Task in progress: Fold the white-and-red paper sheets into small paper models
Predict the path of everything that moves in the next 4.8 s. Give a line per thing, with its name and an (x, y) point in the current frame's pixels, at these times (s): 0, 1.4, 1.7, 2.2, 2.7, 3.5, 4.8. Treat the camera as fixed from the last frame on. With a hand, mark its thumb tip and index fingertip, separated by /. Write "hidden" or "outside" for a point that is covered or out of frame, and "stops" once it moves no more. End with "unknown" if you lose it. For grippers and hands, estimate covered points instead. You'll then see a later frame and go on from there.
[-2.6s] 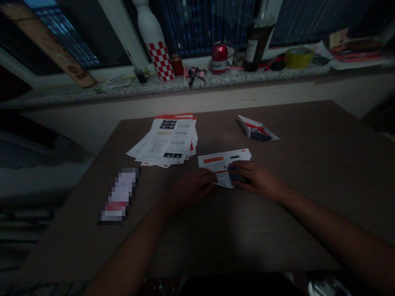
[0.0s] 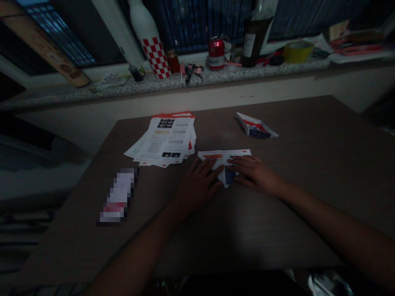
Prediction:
left hand: (221, 184)/(225, 167) (227, 186)/(226, 169) (227, 187)/(228, 170) (227, 189)/(228, 170) (227, 189)/(229, 173) (227, 190)/(230, 172) (228, 202)/(235, 184)

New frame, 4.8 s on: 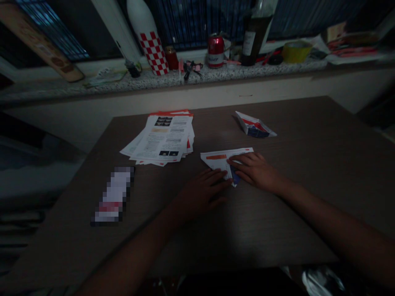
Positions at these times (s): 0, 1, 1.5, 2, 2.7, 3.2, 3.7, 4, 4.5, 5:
left hand: (226, 201)/(233, 183) (227, 201)/(235, 187) (229, 204)/(238, 190) (227, 200)/(234, 186) (219, 190)/(225, 181) (214, 187)/(220, 176) (212, 185)/(218, 173) (209, 182)/(215, 171) (215, 185)/(217, 172) (227, 199)/(234, 183)
right hand: (236, 173)/(226, 162) (237, 173)/(226, 164) (237, 173)/(225, 166) (236, 182)/(226, 165) stops

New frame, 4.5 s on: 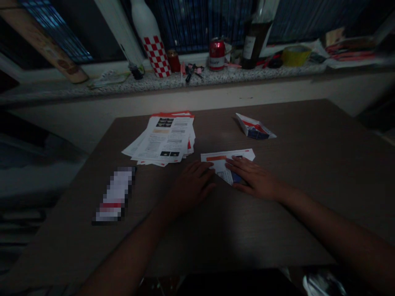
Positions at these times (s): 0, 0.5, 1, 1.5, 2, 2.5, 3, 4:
white-and-red sheet folded into a triangle: (228, 164) (229, 164) (229, 164) (228, 165) (226, 165) (224, 163) (224, 171) (222, 172)
left hand: (215, 185)/(217, 173) (227, 200)/(234, 184) (226, 197)/(234, 183) (226, 197)/(234, 183) (224, 190)/(228, 179) (225, 195)/(234, 180) (219, 183)/(221, 168) (221, 193)/(222, 172)
right hand: (235, 186)/(226, 165) (234, 184)/(226, 163) (241, 175)/(236, 153) (241, 174)/(235, 154) (237, 172)/(230, 158) (238, 172)/(233, 164) (236, 187)/(227, 179) (238, 182)/(230, 174)

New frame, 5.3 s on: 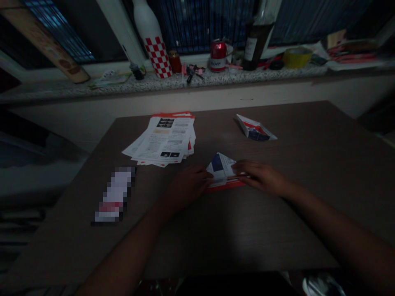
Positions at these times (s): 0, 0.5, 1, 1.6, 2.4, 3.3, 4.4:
left hand: (210, 182)/(213, 179) (209, 175)/(212, 169) (209, 180)/(225, 174) (220, 188)/(225, 173) (225, 195)/(227, 178) (226, 194)/(228, 174) (227, 191)/(228, 173)
right hand: (240, 180)/(234, 176) (236, 170)/(232, 167) (235, 171)/(230, 170) (234, 175)/(225, 166) (236, 179)/(227, 175) (240, 180)/(225, 173) (241, 176)/(230, 173)

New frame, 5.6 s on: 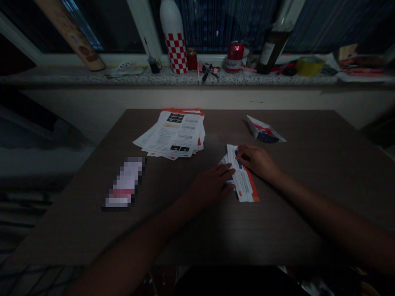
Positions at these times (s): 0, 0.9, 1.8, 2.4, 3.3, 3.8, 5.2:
right hand: (238, 158)/(237, 159) (234, 142)/(233, 144) (235, 163)/(235, 162) (238, 177)/(238, 176) (241, 197)/(240, 190) (243, 198)/(233, 181) (251, 209)/(237, 198)

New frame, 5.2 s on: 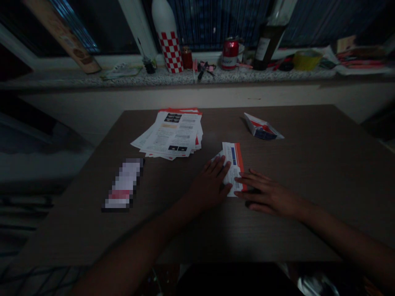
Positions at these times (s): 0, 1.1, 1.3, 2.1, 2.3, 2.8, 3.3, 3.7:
white-and-red sheet folded into a triangle: (230, 169) (229, 171) (225, 173) (223, 166) (223, 166) (223, 163) (223, 158) (230, 160)
left hand: (232, 186)/(231, 165) (226, 186)/(230, 166) (227, 182)/(228, 168) (221, 180)/(221, 166) (221, 181)/(221, 166) (220, 175)/(220, 166) (212, 172)/(217, 162) (205, 159)/(204, 155)
right hand: (250, 207)/(236, 197) (235, 167)/(227, 153) (235, 168)/(226, 156) (241, 175)/(234, 165) (241, 174)/(234, 166) (241, 172)/(234, 165) (249, 159)/(243, 158) (257, 153)/(256, 150)

